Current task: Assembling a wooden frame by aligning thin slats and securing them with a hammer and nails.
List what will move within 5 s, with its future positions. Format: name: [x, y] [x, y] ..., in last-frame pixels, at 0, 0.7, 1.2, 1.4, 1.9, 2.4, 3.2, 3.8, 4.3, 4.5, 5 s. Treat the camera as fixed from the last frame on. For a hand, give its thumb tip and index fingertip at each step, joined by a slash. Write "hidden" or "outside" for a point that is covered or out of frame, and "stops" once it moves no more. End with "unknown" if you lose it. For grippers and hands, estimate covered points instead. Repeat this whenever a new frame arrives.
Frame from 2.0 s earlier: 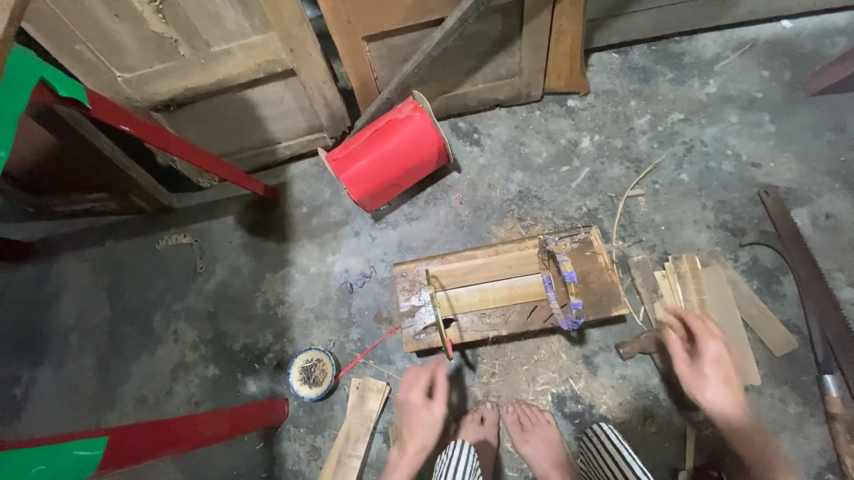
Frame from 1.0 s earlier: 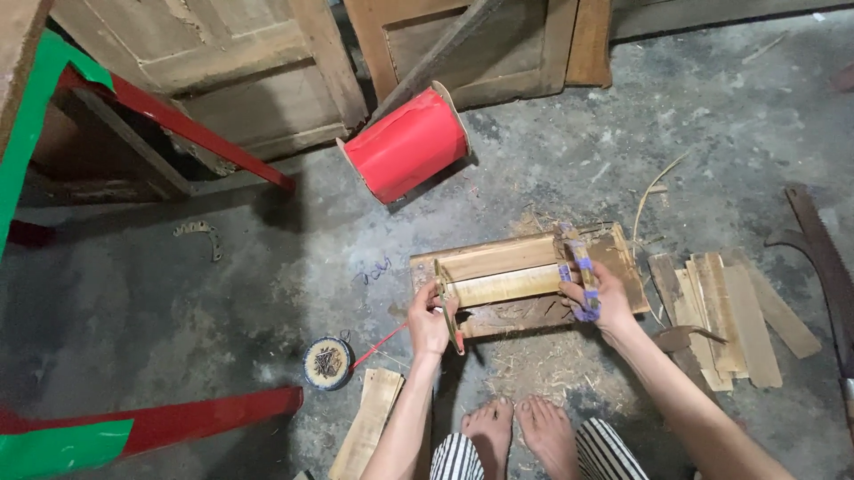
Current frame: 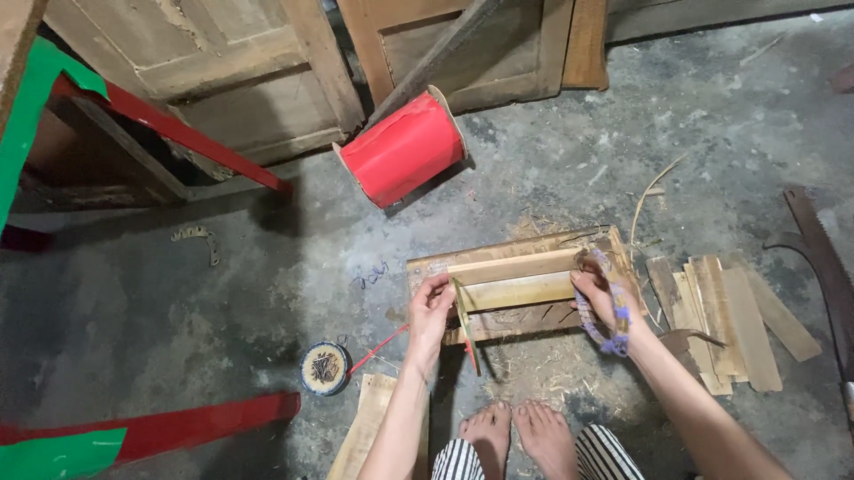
wooden slat frame with two hoops: [523, 283] [509, 272] [513, 267] [511, 267] [509, 267] [508, 268] [508, 269] [508, 267] [510, 261] [523, 256] [672, 181]
left hand: [453, 286]/[447, 274] [441, 273]/[442, 266] [447, 272]/[444, 257] [450, 272]/[445, 259] [438, 284]/[435, 275] [449, 299]/[446, 288] [453, 298]/[446, 288] [454, 297]/[446, 287] [459, 300]/[449, 284] [464, 288]/[452, 272] [474, 280]/[463, 265]
right hand: [577, 271]/[589, 260] [563, 263]/[570, 259] [566, 268]/[574, 259] [566, 275]/[576, 260] [568, 280]/[575, 263] [571, 282]/[574, 267] [568, 284]/[572, 269] [568, 285]/[575, 268] [571, 273]/[576, 262] [578, 270]/[578, 262] [710, 216]/[706, 212]

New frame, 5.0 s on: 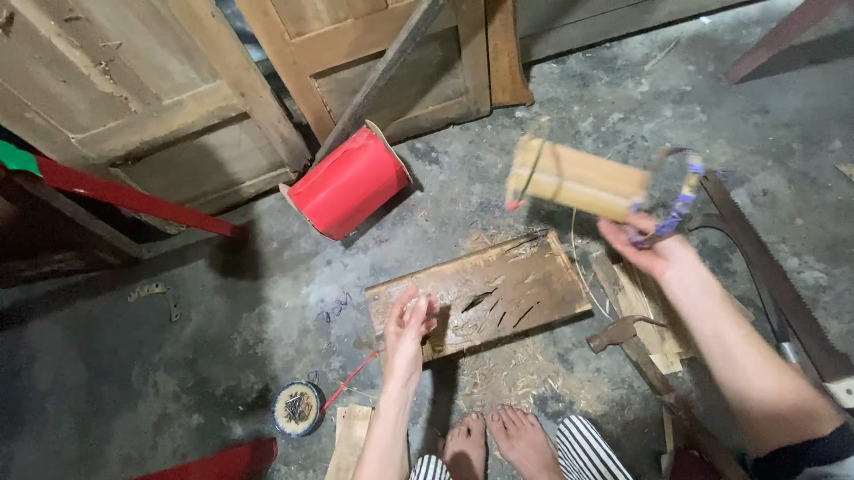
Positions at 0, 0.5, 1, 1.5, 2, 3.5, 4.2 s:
wooden slat frame with two hoops: [590, 184] [505, 226] [461, 267] [459, 273] stops
thin wooden slat: [348, 445] [348, 445] [348, 445] [348, 445] [348, 445] [334, 460] [331, 463]
left hand: [424, 300]/[415, 287] [417, 299]/[411, 289] [415, 303]/[407, 290] [403, 306]/[403, 298] [404, 312]/[403, 299] [353, 456]/[328, 431] outside/[325, 460]
right hand: [627, 211]/[625, 207] [554, 232]/[553, 217] [505, 263]/[506, 253] [506, 275]/[506, 273] [513, 280]/[513, 269] [501, 280]/[508, 262] [503, 280]/[505, 266]

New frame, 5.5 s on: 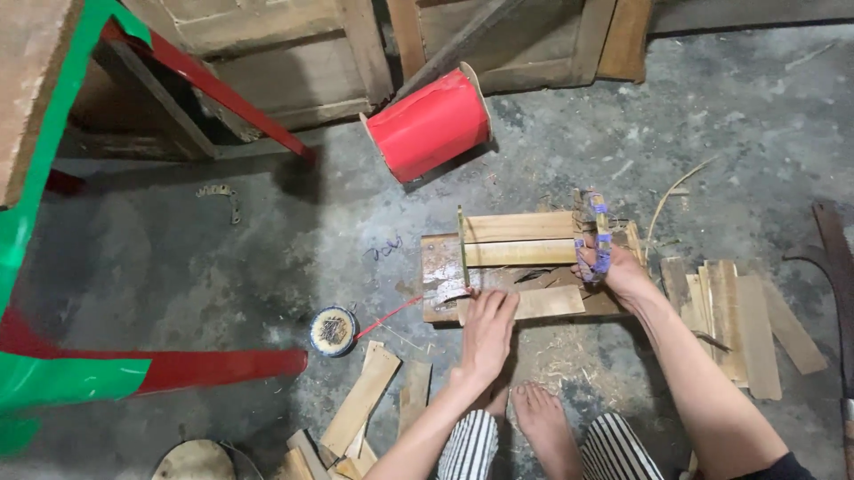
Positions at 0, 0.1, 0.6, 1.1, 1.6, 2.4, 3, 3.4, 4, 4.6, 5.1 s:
thin wooden slat: [524, 304] [524, 302] [523, 300] [526, 296] [525, 294] stops
left hand: [512, 325]/[517, 301] [511, 323]/[512, 297] [484, 320]/[459, 300] [469, 297]/[457, 291] [480, 309]/[458, 285] [474, 301]/[456, 269] stops
right hand: [578, 250]/[580, 244] [577, 251]/[581, 243] [576, 256]/[581, 245] [574, 252]/[578, 242] [581, 281]/[590, 266] [569, 279]/[576, 270] [573, 281]/[579, 263] [581, 283]/[587, 265] [572, 280]/[576, 263] [572, 279]/[580, 264] [579, 274]/[589, 259]

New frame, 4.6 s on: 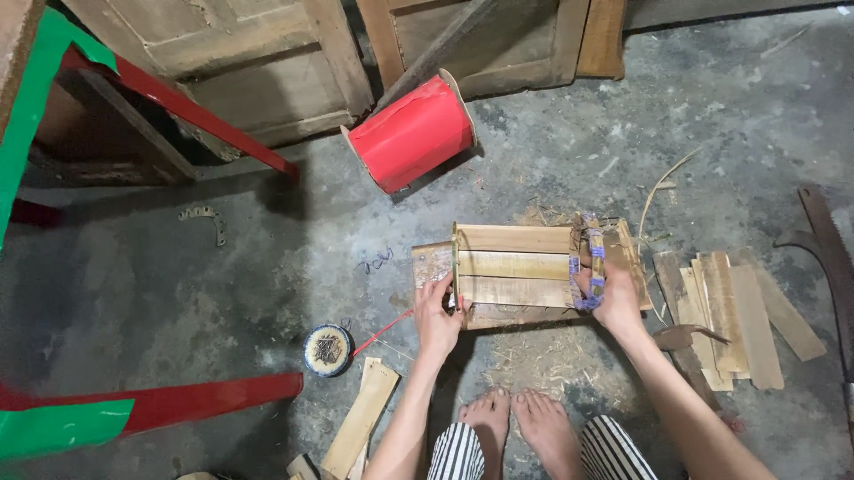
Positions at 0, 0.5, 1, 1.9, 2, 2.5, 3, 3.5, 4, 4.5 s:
left hand: [466, 305]/[452, 276] [467, 306]/[452, 277] [469, 311]/[452, 284] [469, 310]/[452, 284] [469, 311]/[451, 284] [457, 321]/[451, 284] [454, 307]/[451, 284] [462, 302]/[452, 284] stops

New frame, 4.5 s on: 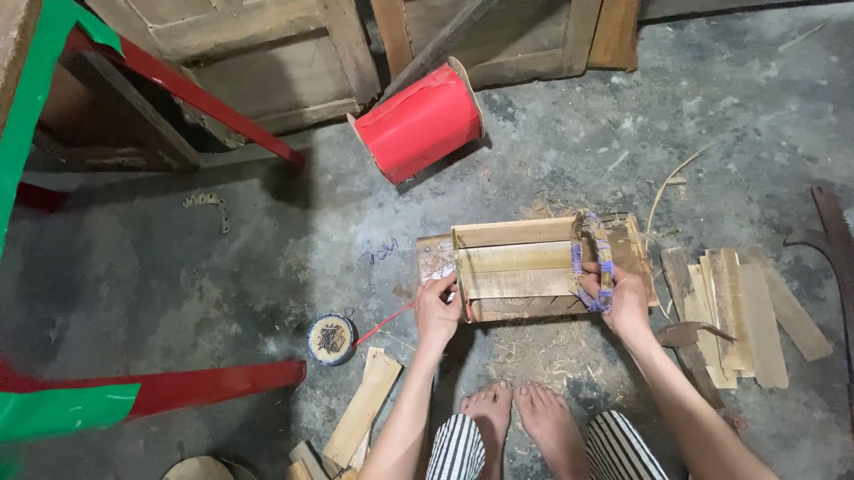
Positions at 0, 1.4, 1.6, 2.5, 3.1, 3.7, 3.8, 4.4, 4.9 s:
left hand: [464, 292]/[456, 276] [320, 337]/[320, 333] [316, 331]/[317, 326] [401, 280]/[400, 262] [461, 356]/[457, 348] [380, 342]/[380, 346] [340, 339]/[340, 342] [395, 320]/[396, 282] [398, 322]/[395, 271]
right hand: [570, 282]/[579, 267] [605, 270]/[587, 265] [605, 271]/[586, 266] [577, 281]/[583, 267] stops

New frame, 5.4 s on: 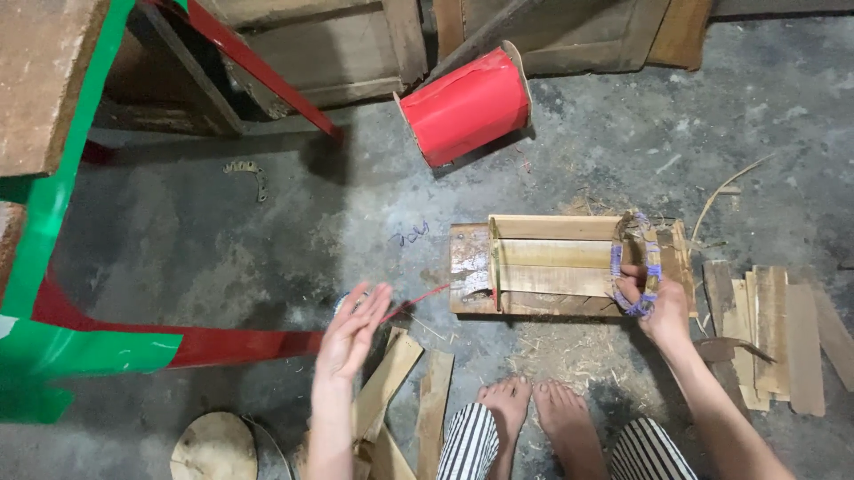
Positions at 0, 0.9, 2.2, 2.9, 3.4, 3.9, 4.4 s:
left hand: [373, 320]/[365, 283] [408, 329]/[407, 299] [502, 296]/[490, 281] [502, 300]/[493, 281] [499, 294]/[489, 278] [501, 293]/[493, 282] [505, 290]/[494, 304]

